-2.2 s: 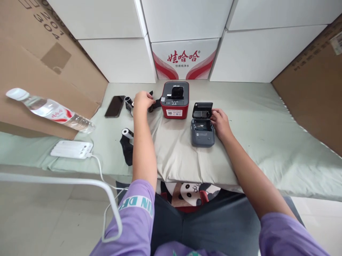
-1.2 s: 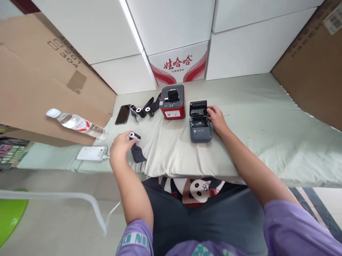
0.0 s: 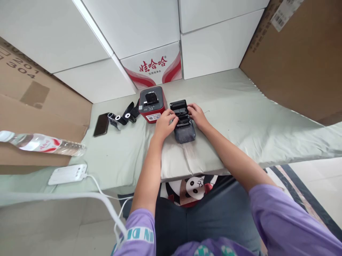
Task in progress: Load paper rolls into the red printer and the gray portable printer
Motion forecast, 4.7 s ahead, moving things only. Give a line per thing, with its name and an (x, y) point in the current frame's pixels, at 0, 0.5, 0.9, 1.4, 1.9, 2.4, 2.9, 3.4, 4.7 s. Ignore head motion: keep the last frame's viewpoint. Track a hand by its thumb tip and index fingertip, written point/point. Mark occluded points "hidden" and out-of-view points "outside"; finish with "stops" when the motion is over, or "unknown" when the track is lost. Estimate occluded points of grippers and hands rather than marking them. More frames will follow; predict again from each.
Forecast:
gray portable printer: (183, 126) (184, 129) (184, 129) (184, 127) (182, 126) (189, 103) (185, 103) stops
red printer: (153, 105) (153, 105) (153, 105) (153, 105) (153, 105) (153, 105) (152, 105) (151, 104) (160, 121)
left hand: (178, 118)/(179, 120) (171, 112)/(173, 113) (181, 123)/(181, 115) (175, 115)/(176, 115) (162, 113)/(164, 118) (143, 111)/(140, 105) (144, 111)/(143, 108) (143, 112)/(144, 108) (146, 116)/(151, 119)
right hand: (186, 107)/(186, 108) (186, 111)/(183, 110) (186, 122)/(179, 114) (190, 118)/(186, 109) (176, 138)/(190, 119) (182, 111)/(199, 94) (159, 118)/(165, 101) (150, 117)/(161, 99) (181, 106)/(176, 107)

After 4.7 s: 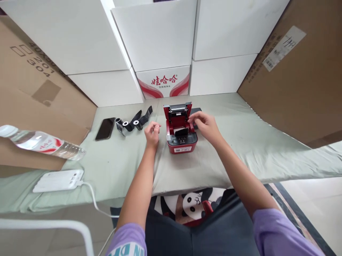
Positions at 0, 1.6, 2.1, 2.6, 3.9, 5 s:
black paper roll with white core: (181, 133) hidden (146, 125) stops
black paper roll with white core: (127, 126) (127, 126) (115, 114) (174, 113) (177, 125) (181, 135)
right hand: (194, 119)/(188, 119) (143, 120)/(144, 114) (117, 116)/(114, 114) (178, 116)/(174, 108) (183, 126)/(183, 126) (183, 115)/(187, 102)

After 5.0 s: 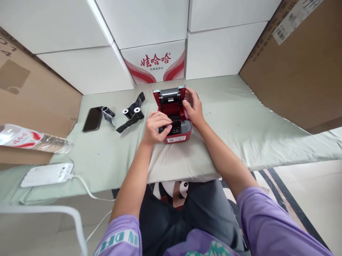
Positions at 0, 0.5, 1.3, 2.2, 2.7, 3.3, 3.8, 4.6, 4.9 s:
black paper roll with white core: (172, 124) (173, 120) (172, 118) (172, 118) (172, 118) (172, 118) (172, 118) (174, 118) (176, 118)
left hand: (173, 126)/(172, 127) (168, 120)/(169, 122) (159, 112)/(160, 101) (161, 115)/(163, 102) (160, 115)/(163, 102) (161, 127)/(164, 105) (162, 127)/(163, 104) (167, 118)/(173, 117) (168, 120)/(171, 119)
right hand: (176, 101)/(181, 86) (186, 99)/(181, 90) (180, 112)/(174, 97) (176, 112)/(173, 99) (186, 104)/(185, 104) (191, 111)/(188, 113) stops

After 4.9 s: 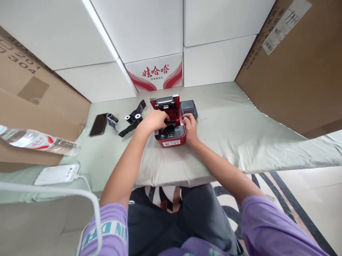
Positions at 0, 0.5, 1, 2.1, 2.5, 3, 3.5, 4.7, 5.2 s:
black paper roll with white core: (168, 124) (124, 99) hidden hidden hidden hidden hidden (120, 117) (120, 117)
black paper roll with white core: (129, 119) (129, 119) (129, 119) (131, 114) (129, 96) (170, 104) (164, 115) (169, 125) (170, 128)
left hand: (165, 125)/(168, 124) (128, 99)/(125, 99) unknown

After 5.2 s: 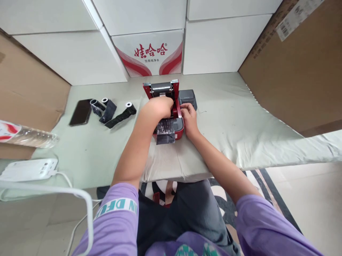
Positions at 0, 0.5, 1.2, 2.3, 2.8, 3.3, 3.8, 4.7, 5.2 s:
red printer: (169, 118) (169, 118) (166, 119) (167, 118) (166, 118) (167, 118) (167, 118) (167, 118) (162, 105)
black paper roll with white core: (167, 119) (165, 117) (136, 89) stops
left hand: (170, 119)/(171, 114) (171, 113)/(174, 110) (167, 99)/(162, 101) (151, 106)/(154, 96) (150, 105)/(155, 96) (149, 103)/(153, 95) (153, 114)/(155, 96) (153, 114)/(153, 102) (143, 101)/(149, 95)
right hand: (181, 109)/(181, 108) (181, 108)/(181, 108) (182, 105)/(183, 107) (182, 105)/(179, 99) (181, 105)/(179, 100) (181, 104)/(179, 100) (180, 112)/(179, 99) (168, 134)/(180, 107) (161, 125)/(174, 97)

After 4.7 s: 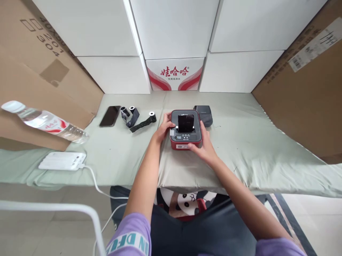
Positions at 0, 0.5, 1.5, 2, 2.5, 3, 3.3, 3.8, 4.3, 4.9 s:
gray portable printer: (204, 115) (204, 115) (204, 115) (202, 116) (202, 116) (198, 129) stops
red printer: (185, 129) (183, 118) (174, 109) stops
left hand: (174, 124)/(174, 114) (168, 113)/(172, 108) (162, 114)/(159, 107) (191, 131)/(196, 120) (187, 128)/(190, 119) (185, 128)/(189, 123) stops
right hand: (187, 143)/(198, 120) (180, 135)/(193, 112) (210, 115)/(218, 104) (197, 117)/(208, 106) (193, 121)/(214, 107) (188, 136)/(211, 121) (189, 137)/(211, 120) (189, 137)/(213, 120) (189, 137)/(210, 122) (189, 136)/(210, 122)

